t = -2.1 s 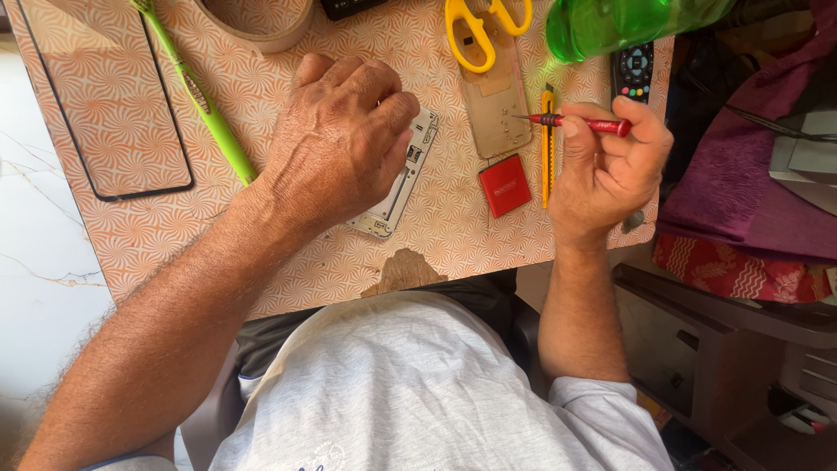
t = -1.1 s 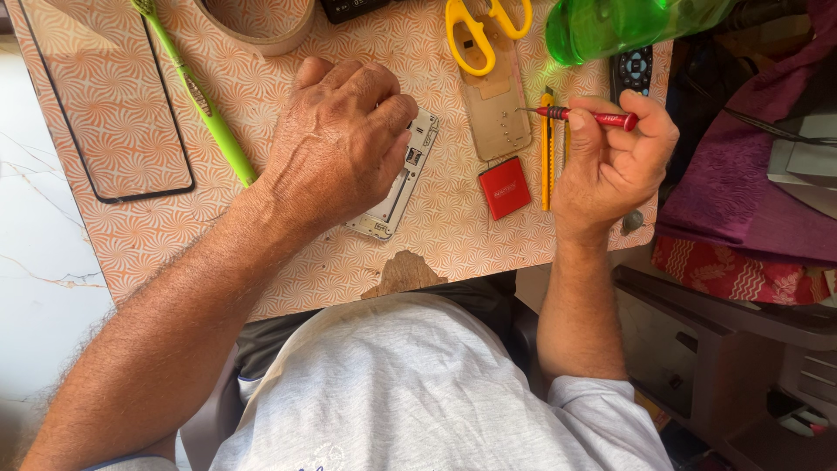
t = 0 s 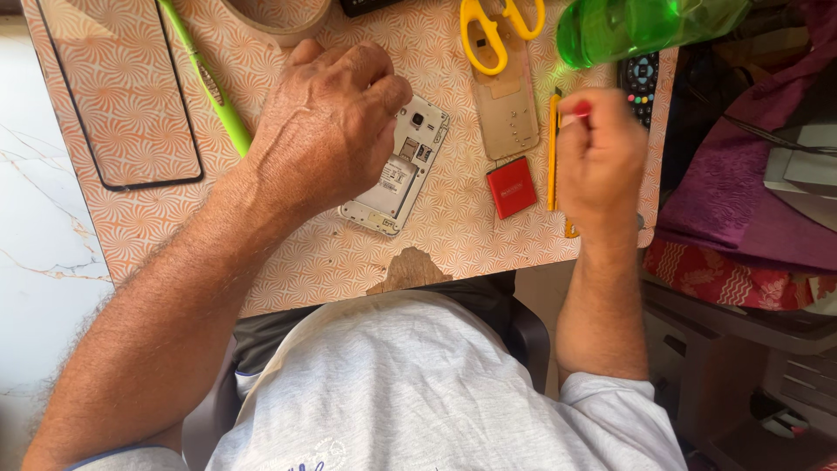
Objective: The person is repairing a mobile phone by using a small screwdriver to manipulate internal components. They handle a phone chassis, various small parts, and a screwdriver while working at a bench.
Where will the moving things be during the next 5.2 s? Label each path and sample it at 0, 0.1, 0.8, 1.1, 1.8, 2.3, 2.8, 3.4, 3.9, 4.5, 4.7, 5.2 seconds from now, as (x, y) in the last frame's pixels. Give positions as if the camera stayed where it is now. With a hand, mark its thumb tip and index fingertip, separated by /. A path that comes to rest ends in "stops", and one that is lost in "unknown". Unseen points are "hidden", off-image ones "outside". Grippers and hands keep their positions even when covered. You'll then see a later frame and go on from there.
small red screwdriver: (579, 115) (625, 111) (502, 108) (481, 130) (458, 154) (455, 151) (451, 154) (482, 169) (523, 187) (661, 152) (619, 142) (592, 119)
left hand: (382, 122)/(398, 100) (383, 122)/(398, 103) (436, 126)/(436, 113) (426, 121)/(429, 111) (410, 114)/(419, 102) (408, 111)/(414, 98) (406, 101)/(391, 105) (416, 111)/(380, 135) (433, 127)/(396, 161) (420, 142)/(392, 122) (404, 144)/(392, 110) (394, 143)/(392, 107)
right hand: (577, 108)/(572, 104) (606, 99)/(598, 104) (533, 112)/(535, 101) (498, 146)/(511, 132) (452, 173)/(473, 168) (449, 172)/(465, 164) (456, 172)/(468, 161) (508, 174)/(502, 150) (518, 213)/(543, 188) (661, 156)/(691, 135) (620, 137)/(660, 122) (599, 108)/(627, 98)

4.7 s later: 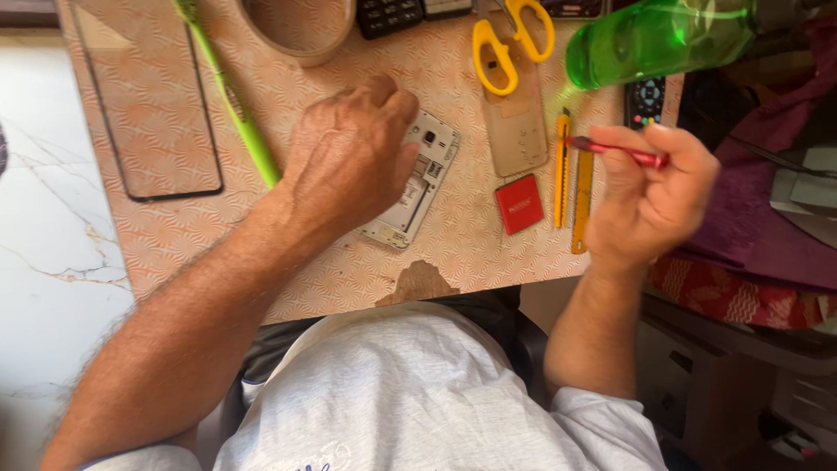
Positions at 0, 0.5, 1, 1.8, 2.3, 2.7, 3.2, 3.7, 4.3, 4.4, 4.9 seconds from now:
small red screwdriver: (617, 152) (591, 130) (588, 129) (555, 138) (537, 133) (468, 157) (438, 153) (462, 143) (506, 158) (507, 154) (449, 157)
left hand: (412, 149)/(402, 116) (402, 147)/(402, 113) (403, 147)/(400, 114) (384, 156)/(399, 112) (379, 155)/(389, 106) (375, 155)/(388, 118) (371, 161)/(388, 118) (374, 159)/(389, 120) (366, 153)/(392, 117) stops
right hand: (618, 147)/(655, 134) (598, 120)/(625, 111) (593, 120)/(621, 110) (534, 135)/(540, 126) (535, 132)/(544, 122) (460, 156)/(462, 151) (429, 152)/(433, 149) (444, 147)/(444, 147) (493, 154)/(498, 150) (504, 147)/(506, 143) (443, 150)/(434, 150)

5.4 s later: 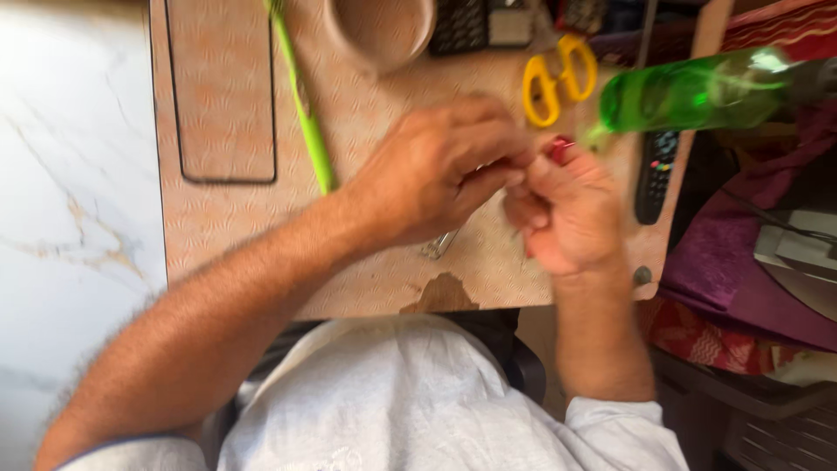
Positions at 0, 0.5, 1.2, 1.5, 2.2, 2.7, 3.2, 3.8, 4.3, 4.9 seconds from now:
small red screwdriver: (558, 152) (527, 152) (628, 156) (628, 162) (546, 161) (522, 173) (500, 176) (496, 182) (495, 185) (565, 177)
left hand: (514, 179)/(519, 159) (508, 150)/(510, 143) (507, 156)/(495, 144) (509, 167)/(501, 141) (500, 164)/(520, 119) (494, 184)/(520, 149) (442, 168)/(446, 162) (419, 158)/(429, 142) (430, 170)/(440, 137) (420, 167)/(440, 138)
right hand: (545, 157)/(534, 157) (511, 154)/(508, 163) (671, 163)/(636, 151) (665, 168)/(642, 159) (503, 170)/(506, 175) (489, 189)/(503, 190) (490, 176)/(493, 170) (477, 175)/(476, 170) (481, 175)/(478, 170) (534, 175)/(530, 179)

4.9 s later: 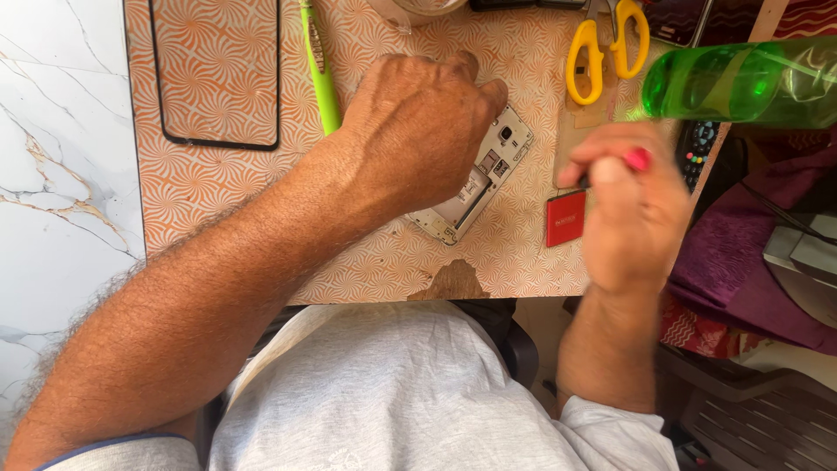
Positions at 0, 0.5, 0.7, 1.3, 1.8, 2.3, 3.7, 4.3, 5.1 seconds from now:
small red screwdriver: (625, 162) (596, 174) (597, 173) (582, 168) (583, 166) (582, 165) (581, 170) (574, 166) (562, 160)
left hand: (451, 135)/(476, 102) (476, 164)/(498, 95) (478, 165)/(504, 92) (482, 167)/(501, 94) (482, 168)/(498, 95) (482, 168)/(498, 94) (482, 165)/(502, 92) (478, 162)/(501, 98) (481, 166)/(500, 99)
right hand: (589, 157)/(581, 161) (610, 181)/(655, 166) (611, 179)/(648, 168) (596, 170)/(632, 163) (598, 172)/(629, 165) (597, 172)/(631, 164) (593, 172)/(630, 164) (574, 171)/(607, 145) (578, 163)/(589, 149)

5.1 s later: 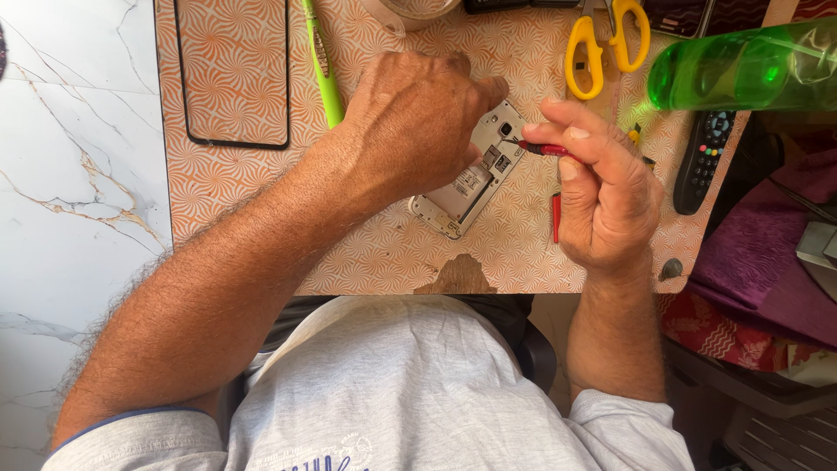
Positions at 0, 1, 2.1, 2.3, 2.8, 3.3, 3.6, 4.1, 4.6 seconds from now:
small red screwdriver: (549, 149) (559, 156) (560, 149) (562, 151) (563, 149) (559, 146) (562, 151) (552, 150) (576, 149)
right hand: (566, 152)/(574, 136) (545, 172)/(586, 137) (556, 154)/(589, 127) (555, 154)/(588, 126) (546, 159)/(593, 126) (560, 142)/(597, 125) (555, 148)/(598, 125) (544, 142)/(577, 125) (583, 145)/(594, 127)

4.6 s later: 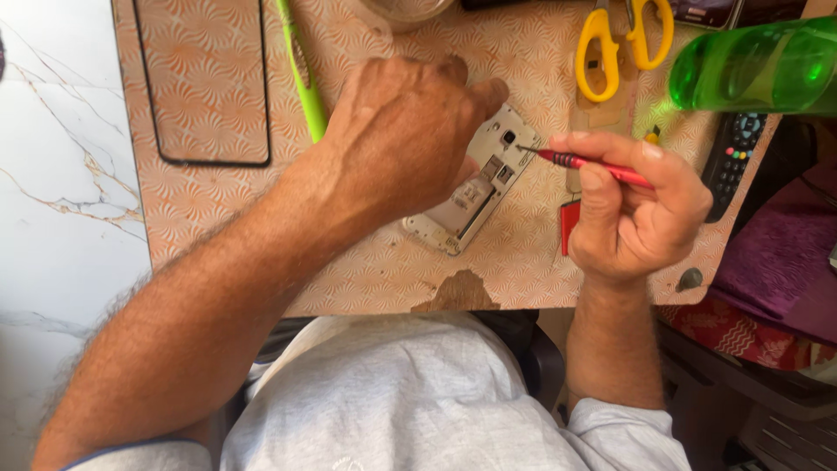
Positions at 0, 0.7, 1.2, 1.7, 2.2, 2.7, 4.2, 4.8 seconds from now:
small red screwdriver: (588, 165) (585, 165) (573, 167) (565, 164) (572, 160) (564, 162) (559, 170) (564, 170)
right hand: (597, 161)/(611, 141) (586, 162)/(614, 138) (559, 177)/(617, 143) (555, 158)/(602, 141) (576, 162)/(620, 121) (557, 166)/(602, 133) (544, 178)/(599, 129) (554, 167)/(606, 131)

